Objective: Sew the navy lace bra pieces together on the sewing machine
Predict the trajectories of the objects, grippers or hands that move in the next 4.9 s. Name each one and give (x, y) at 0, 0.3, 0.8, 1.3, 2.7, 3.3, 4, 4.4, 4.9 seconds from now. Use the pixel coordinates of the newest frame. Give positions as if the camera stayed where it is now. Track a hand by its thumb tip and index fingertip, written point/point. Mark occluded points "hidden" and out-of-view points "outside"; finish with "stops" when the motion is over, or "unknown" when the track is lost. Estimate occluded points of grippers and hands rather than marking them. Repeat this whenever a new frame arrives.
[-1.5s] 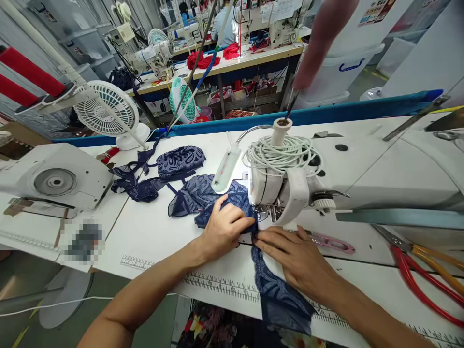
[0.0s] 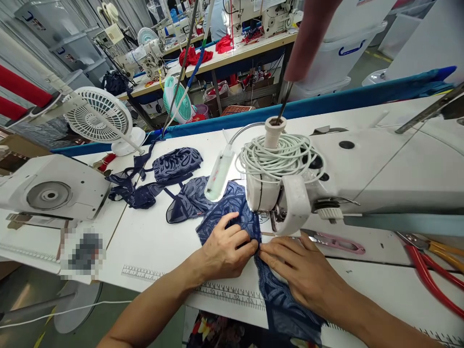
navy lace bra: (241, 209) (241, 209) (241, 208) (242, 209) (246, 220) (236, 207) stops
left hand: (250, 248)/(258, 244) (250, 247)/(261, 241) (246, 241)/(257, 238) (252, 250)/(259, 248) (247, 228)/(248, 211) (238, 231)/(243, 233) (246, 235)/(257, 237) (247, 231)/(255, 233) (250, 232)/(254, 230)
right hand: (292, 267)/(260, 256) (292, 269)/(262, 258) (291, 268)/(260, 258) (289, 255)/(259, 245) unknown

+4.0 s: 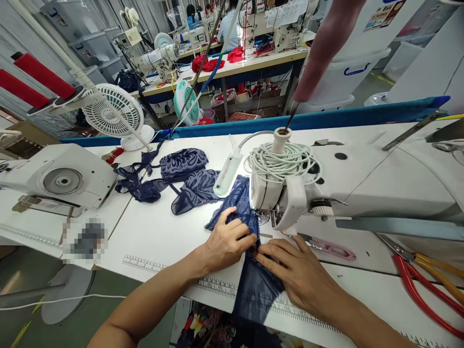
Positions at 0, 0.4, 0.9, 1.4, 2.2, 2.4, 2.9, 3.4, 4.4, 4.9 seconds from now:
navy lace bra: (241, 206) (241, 203) (239, 204) (237, 203) (238, 193) (236, 197) stops
left hand: (246, 233)/(256, 236) (247, 230)/(254, 232) (250, 231)/(254, 230) (245, 235)/(252, 235) (250, 224)/(252, 228) (249, 223)/(251, 228) (248, 228)/(251, 229) (253, 232)/(254, 231) (246, 225)/(251, 229) (244, 230)/(258, 228)
right hand: (284, 265)/(256, 259) (283, 262)/(255, 252) (291, 246)/(265, 238) (282, 249)/(259, 243) (286, 249)/(257, 241) (286, 251)/(258, 243) (290, 248)/(259, 241) (285, 247)/(261, 243) (281, 249)/(259, 243) (279, 249)/(259, 243)

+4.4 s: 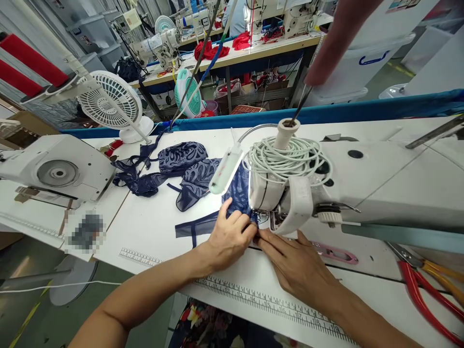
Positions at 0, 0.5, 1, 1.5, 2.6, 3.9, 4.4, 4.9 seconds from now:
navy lace bra: (236, 193) (236, 194) (234, 191) (235, 191) (209, 176) (204, 225) (210, 211) (211, 210)
left hand: (244, 223)/(249, 227) (241, 228)/(255, 227) (241, 225)/(252, 225) (248, 232)/(257, 230) (229, 210)/(237, 211) (244, 214)/(243, 203) (254, 228)/(249, 204) (249, 219)/(252, 193)
right hand: (279, 249)/(256, 242) (277, 249)/(256, 242) (274, 251)/(256, 240) (279, 237)/(257, 227) (288, 228)/(285, 234) (256, 261)/(248, 251) (259, 254)/(248, 243) (260, 261)/(248, 246)

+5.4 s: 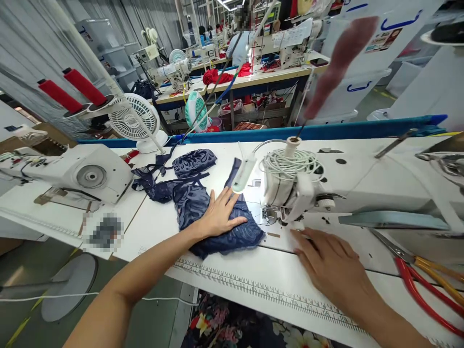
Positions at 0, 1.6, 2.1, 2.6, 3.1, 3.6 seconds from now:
navy lace bra: (212, 220) (215, 206) (216, 209) (221, 202) (229, 199) (232, 202)
left hand: (247, 219)/(241, 193) (214, 236)/(218, 225) (253, 252)/(248, 223) (265, 243)/(256, 210) (268, 227)/(261, 206) (253, 231)/(263, 222)
right hand: (303, 247)/(292, 232) (219, 247)/(200, 237) (267, 260)/(255, 254) (270, 235)/(271, 242) (267, 263)/(263, 257) (271, 239)/(264, 225)

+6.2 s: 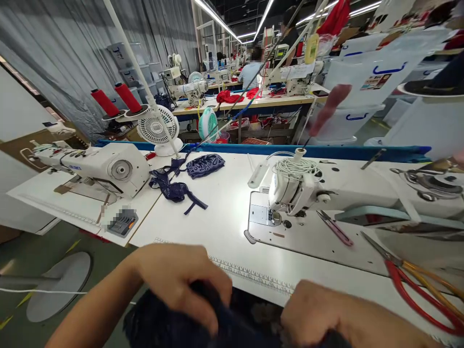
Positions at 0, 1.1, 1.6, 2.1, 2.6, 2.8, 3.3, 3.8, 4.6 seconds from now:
navy lace bra: (210, 324) (255, 246) (255, 246) (271, 235) (275, 238) (275, 239) (272, 238) stops
left hand: (224, 320)/(222, 314) (221, 224)/(221, 222) (225, 225)/(228, 224) (236, 247)/(237, 239) (274, 276)/(271, 243) (285, 282)/(279, 246) (291, 301)/(282, 255) (291, 294)/(283, 255) (261, 244)/(270, 239)
right hand: (301, 347)/(302, 332) (289, 241)/(287, 237) unknown

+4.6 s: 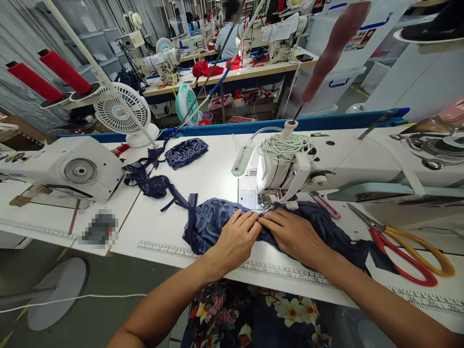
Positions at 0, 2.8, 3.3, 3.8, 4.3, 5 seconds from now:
left hand: (252, 231)/(261, 224) outside (201, 176)/(204, 174) (192, 150)/(190, 149) unknown

